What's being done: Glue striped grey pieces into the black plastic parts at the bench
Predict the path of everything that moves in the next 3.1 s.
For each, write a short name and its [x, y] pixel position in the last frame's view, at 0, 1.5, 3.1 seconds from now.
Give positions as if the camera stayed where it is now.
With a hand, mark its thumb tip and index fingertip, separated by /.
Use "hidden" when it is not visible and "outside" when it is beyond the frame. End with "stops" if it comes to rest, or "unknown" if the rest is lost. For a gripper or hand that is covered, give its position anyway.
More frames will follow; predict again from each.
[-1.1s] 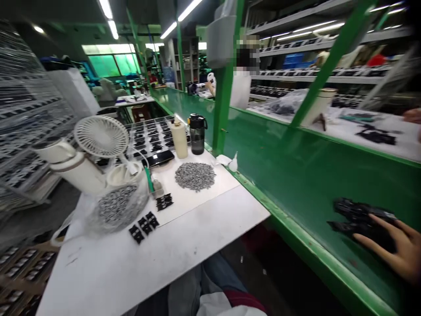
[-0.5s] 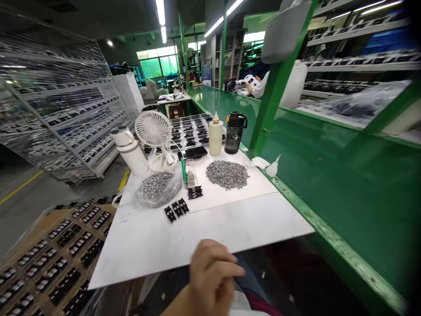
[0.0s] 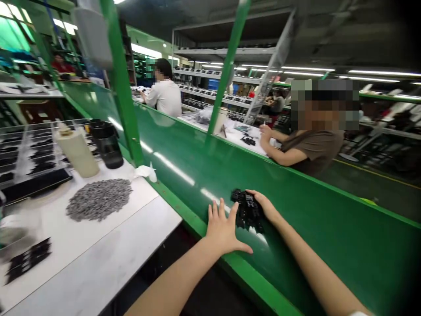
large bunch of black plastic parts: hidden [221, 191] outside
left hand: [256, 259]/[236, 203] [228, 199]/[220, 180] unknown

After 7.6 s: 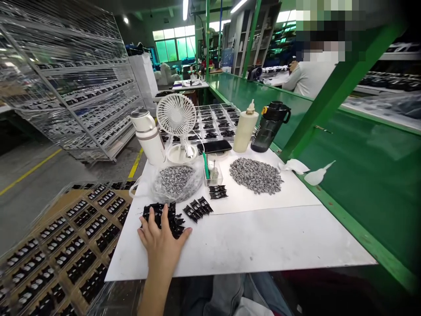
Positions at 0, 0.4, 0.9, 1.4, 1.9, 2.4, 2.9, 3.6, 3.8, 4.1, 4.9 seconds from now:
row of black parts with grey striped inserts: [197, 209] [197, 209] [197, 209] [197, 209] [193, 212] [193, 213] [197, 212] [198, 213] [201, 215] [207, 215] [219, 209]
left hand: [185, 225]/[165, 206] [185, 230]/[163, 207] [184, 237]/[157, 208] [174, 231]/[145, 208] [180, 229]/[168, 207] [182, 226]/[177, 208] [182, 228]/[173, 208] [179, 229]/[176, 210] [178, 229]/[175, 209] [177, 228]/[173, 209] [155, 220]/[151, 206]

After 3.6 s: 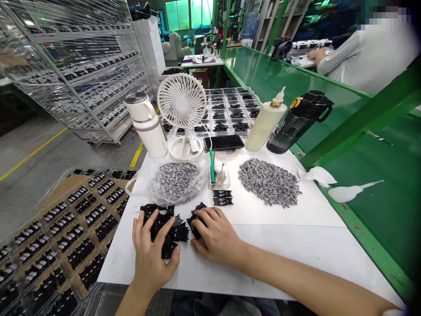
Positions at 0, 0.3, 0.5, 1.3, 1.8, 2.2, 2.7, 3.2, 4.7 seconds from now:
large bunch of black plastic parts: [164, 227] [163, 229] [164, 228] [164, 231] [159, 235] [156, 237] [156, 237] [153, 235] [158, 230]
row of black parts with grey striped inserts: [198, 219] [201, 222] [208, 223] [223, 217] [218, 216] [219, 218] [221, 221] stops
left hand: [175, 241]/[173, 219] [174, 242]/[172, 219] [173, 241]/[170, 218] [149, 231]/[146, 212] [138, 246]/[129, 224] outside/[73, 311] outside/[71, 309] [135, 266]/[124, 236] [141, 235]/[144, 219]
right hand: [195, 240]/[193, 226] [201, 242]/[196, 233] [213, 242]/[205, 234] [230, 235]/[219, 231] [218, 243]/[208, 242] [202, 253]/[191, 252] [201, 255]/[192, 252] [161, 240]/[165, 217] [149, 239]/[150, 221]

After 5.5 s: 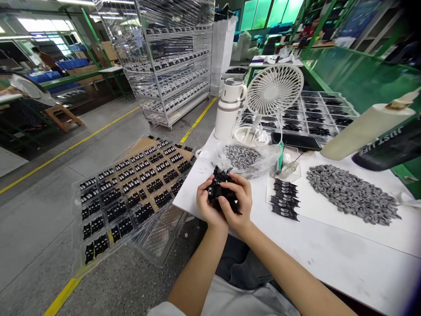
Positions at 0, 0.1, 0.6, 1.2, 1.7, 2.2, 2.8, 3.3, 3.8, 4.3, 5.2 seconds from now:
large bunch of black plastic parts: [223, 191] [225, 190] [220, 186] [144, 234] [152, 239] [153, 235] [155, 236] [158, 237] stops
single black plastic part: hidden hidden hidden [221, 214] [221, 214] [221, 214] [221, 214] [215, 208] [178, 219] [168, 236] hidden
left hand: [206, 192]/[212, 185] [207, 191]/[212, 183] [201, 187]/[206, 178] [130, 243]/[134, 231] [142, 245]/[143, 236] [151, 245]/[148, 235] [167, 242]/[159, 229] [167, 245]/[163, 235] [165, 245]/[161, 229] [160, 242]/[157, 230] [171, 222]/[175, 215]
right hand: [223, 197]/[224, 185] [223, 195]/[224, 184] [216, 192]/[217, 179] [140, 242]/[138, 230] [150, 241]/[149, 231] [155, 238]/[160, 219] [170, 244]/[165, 232] [212, 218]/[205, 204] [181, 226]/[176, 214] [170, 243]/[164, 228] [173, 218]/[171, 215]

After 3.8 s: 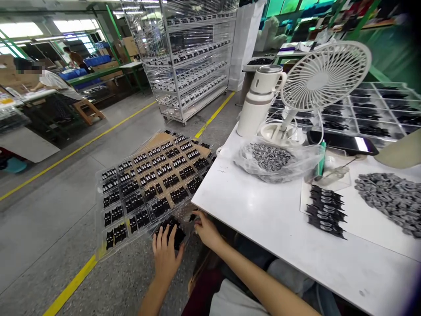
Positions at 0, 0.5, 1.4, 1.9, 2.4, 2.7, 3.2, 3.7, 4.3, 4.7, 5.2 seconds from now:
large bunch of black plastic parts: [171, 233] [173, 231] [174, 232] [173, 229] [175, 227] [179, 227] [176, 234] stops
single black plastic part: [193, 217] [182, 233] hidden hidden hidden hidden hidden hidden hidden hidden hidden
left hand: [179, 241]/[176, 226] [175, 238]/[172, 226] [187, 219]/[190, 213] [194, 208]/[197, 204] [178, 236]/[180, 223] [174, 223]/[178, 218] [202, 159]/[197, 160] [181, 197]/[176, 192] [192, 217]/[190, 209] [161, 219]/[155, 215] [161, 216]/[156, 214]
right hand: [196, 224]/[191, 212] [185, 241]/[179, 224] [189, 216]/[187, 212] [198, 203]/[195, 202] unknown

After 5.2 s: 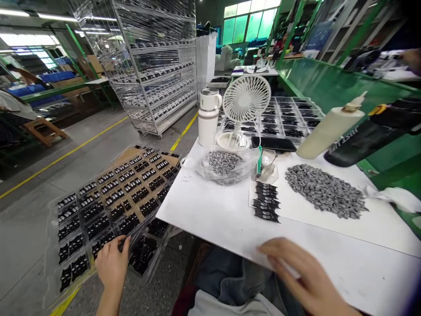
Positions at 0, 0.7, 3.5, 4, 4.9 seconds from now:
clear compartment tray of black parts: [111, 209] [113, 211] [122, 201] [124, 200] [120, 201]
left hand: [128, 238]/[122, 238] [148, 231]/[146, 229] [114, 247]/[116, 242] [145, 266]/[149, 254] [121, 225]/[113, 226]
right hand: [272, 263]/[258, 252] [280, 202]/[273, 197] unknown

